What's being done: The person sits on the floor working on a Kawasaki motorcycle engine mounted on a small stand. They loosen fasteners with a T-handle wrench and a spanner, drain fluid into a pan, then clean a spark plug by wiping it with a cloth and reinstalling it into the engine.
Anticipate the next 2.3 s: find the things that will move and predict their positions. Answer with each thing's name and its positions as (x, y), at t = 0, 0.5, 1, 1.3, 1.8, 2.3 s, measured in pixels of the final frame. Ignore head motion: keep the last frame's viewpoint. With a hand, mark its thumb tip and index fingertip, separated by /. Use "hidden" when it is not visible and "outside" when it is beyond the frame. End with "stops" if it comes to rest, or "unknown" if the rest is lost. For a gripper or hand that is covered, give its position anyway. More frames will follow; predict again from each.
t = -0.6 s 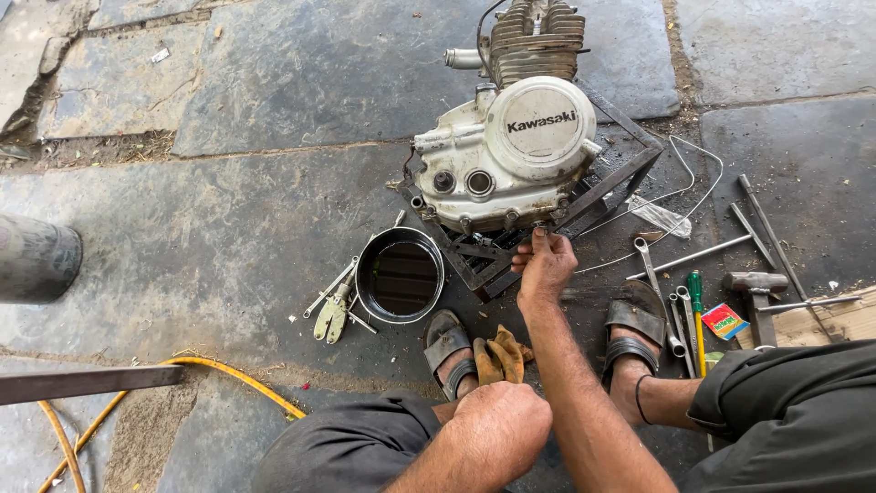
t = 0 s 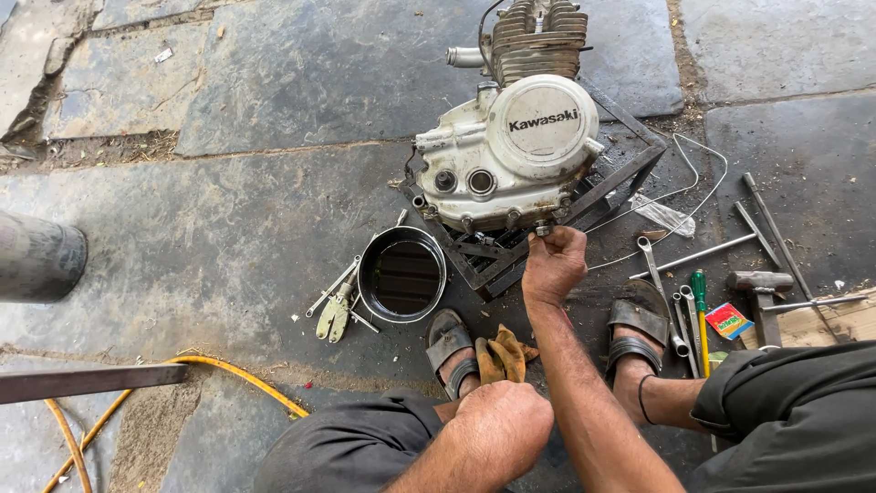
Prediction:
right hand: (533, 233)/(549, 232) (535, 230)/(548, 234) (534, 231)/(548, 232) (536, 229)/(546, 235) (565, 231)/(528, 239) (551, 227)/(534, 238)

